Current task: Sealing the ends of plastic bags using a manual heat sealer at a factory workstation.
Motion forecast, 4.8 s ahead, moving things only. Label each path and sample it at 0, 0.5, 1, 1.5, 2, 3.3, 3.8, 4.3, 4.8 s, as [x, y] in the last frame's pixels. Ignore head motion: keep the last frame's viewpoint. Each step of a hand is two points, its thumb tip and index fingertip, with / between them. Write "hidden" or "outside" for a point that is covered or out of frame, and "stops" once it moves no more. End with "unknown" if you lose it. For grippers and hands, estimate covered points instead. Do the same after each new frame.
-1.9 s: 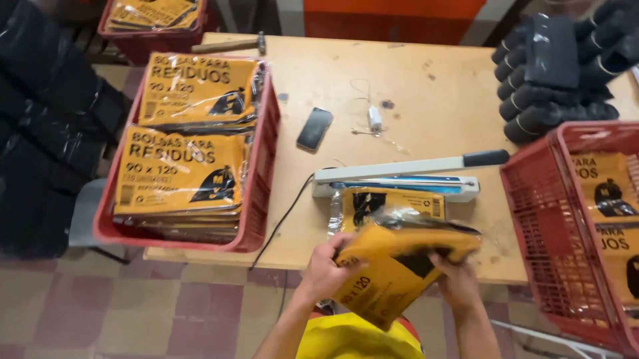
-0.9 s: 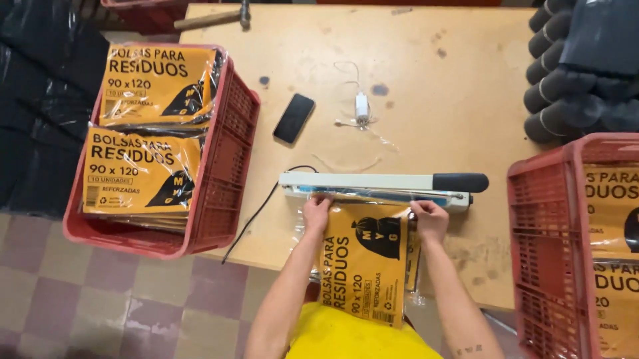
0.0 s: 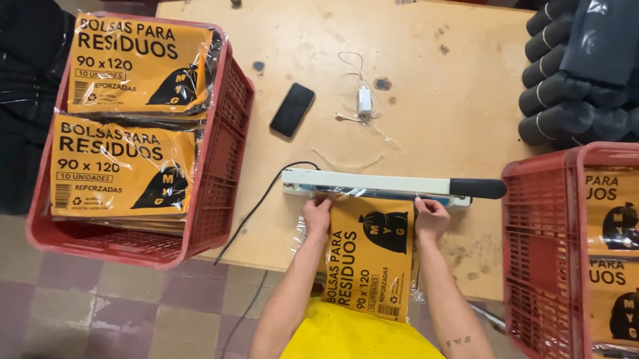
yellow pack of garbage bags: [369, 255] [369, 258] [370, 254] [364, 254] [367, 254] [371, 247] [372, 260] [346, 289] [244, 273]
left hand: [334, 200]/[332, 197] [341, 199]/[337, 199] [331, 198]/[331, 197] [325, 197]/[327, 196] [327, 198]/[325, 198] [338, 202]/[336, 204] [349, 218]/[341, 214] [338, 289]/[334, 281] [149, 265]/[142, 226]
right hand: [418, 200]/[420, 202] [419, 203]/[422, 205] [430, 206]/[429, 208] [496, 156]/[501, 155] [458, 167]/[461, 172] [456, 165]/[455, 174] [496, 163]/[500, 158] [371, 284]/[352, 230] [284, 274]/[292, 256]

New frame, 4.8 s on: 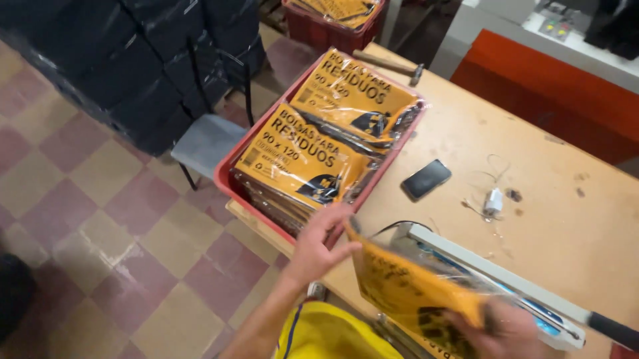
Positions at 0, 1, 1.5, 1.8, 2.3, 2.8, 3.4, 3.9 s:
yellow pack of garbage bags: [419, 294] [306, 159] stops
left hand: [365, 246]/[356, 213] [280, 177]/[269, 154] [452, 271]/[458, 252] outside/[502, 347] outside outside outside outside
right hand: [445, 314]/[454, 302] [463, 289]/[469, 292] outside outside outside outside outside outside

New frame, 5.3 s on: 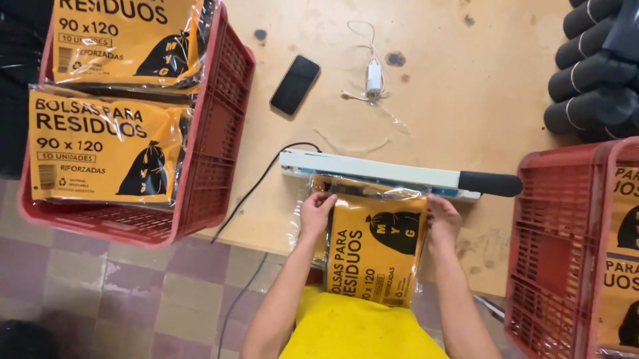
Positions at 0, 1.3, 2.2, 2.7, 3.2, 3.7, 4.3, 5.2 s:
yellow pack of garbage bags: [373, 247] [362, 243] [366, 236] [368, 239] [369, 246] [379, 272] [349, 336] [55, 164]
left hand: [339, 198]/[334, 196] [325, 185]/[322, 184] [328, 184]/[324, 188] [331, 186]/[325, 188] [343, 196]/[330, 190] [355, 232]/[341, 216] [334, 305]/[326, 291] [43, 201]/[46, 169]
right hand: [430, 196]/[430, 199] [475, 188]/[482, 189] [471, 161]/[475, 161] [470, 160]/[472, 160] [472, 159]/[472, 162] [507, 205]/[511, 210] [365, 282]/[366, 279] [217, 163]/[234, 142]

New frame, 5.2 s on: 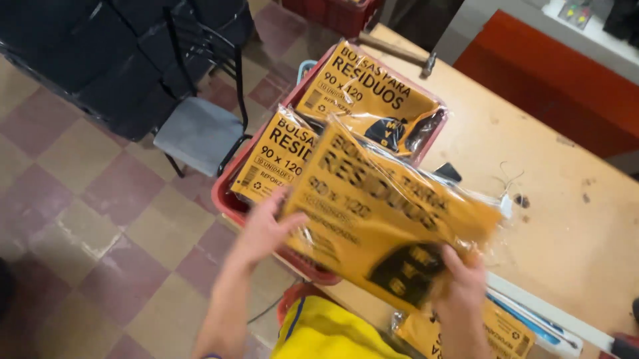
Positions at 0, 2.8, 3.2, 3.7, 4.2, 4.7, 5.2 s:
yellow pack of garbage bags: [384, 214] hidden [299, 191] stops
left hand: [308, 221]/[305, 191] outside outside outside outside [470, 325]/[470, 326] [464, 299]/[457, 298]
right hand: [444, 251]/[456, 237] outside outside outside outside outside [516, 332]/[519, 333]

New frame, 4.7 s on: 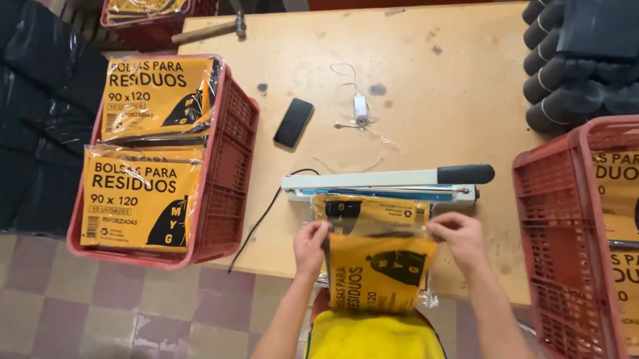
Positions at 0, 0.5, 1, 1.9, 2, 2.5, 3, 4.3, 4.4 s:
yellow pack of garbage bags: [377, 269] [374, 257] [373, 252] [371, 250] [371, 249] [373, 251] [373, 252] [371, 269] [371, 276]
left hand: [328, 225]/[332, 226] [337, 206]/[335, 208] [331, 198]/[329, 199] [327, 198]/[327, 197] [327, 198]/[329, 200] [331, 200]/[327, 200] [330, 201]/[327, 201] [339, 237]/[340, 242] [339, 253]/[340, 253]
right hand: [424, 229]/[429, 222] [416, 207]/[424, 205] [412, 197]/[419, 198] [462, 155]/[470, 158] [461, 159]/[468, 164] [461, 167]/[465, 169] [461, 166]/[463, 170] [399, 222]/[400, 206] [375, 254]/[373, 218]

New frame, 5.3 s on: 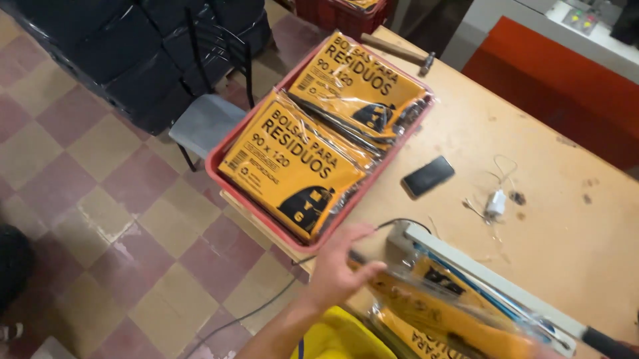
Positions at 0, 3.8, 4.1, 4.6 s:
yellow pack of garbage bags: [444, 314] [355, 103] stops
left hand: [387, 267]/[381, 235] outside/[441, 346] outside outside

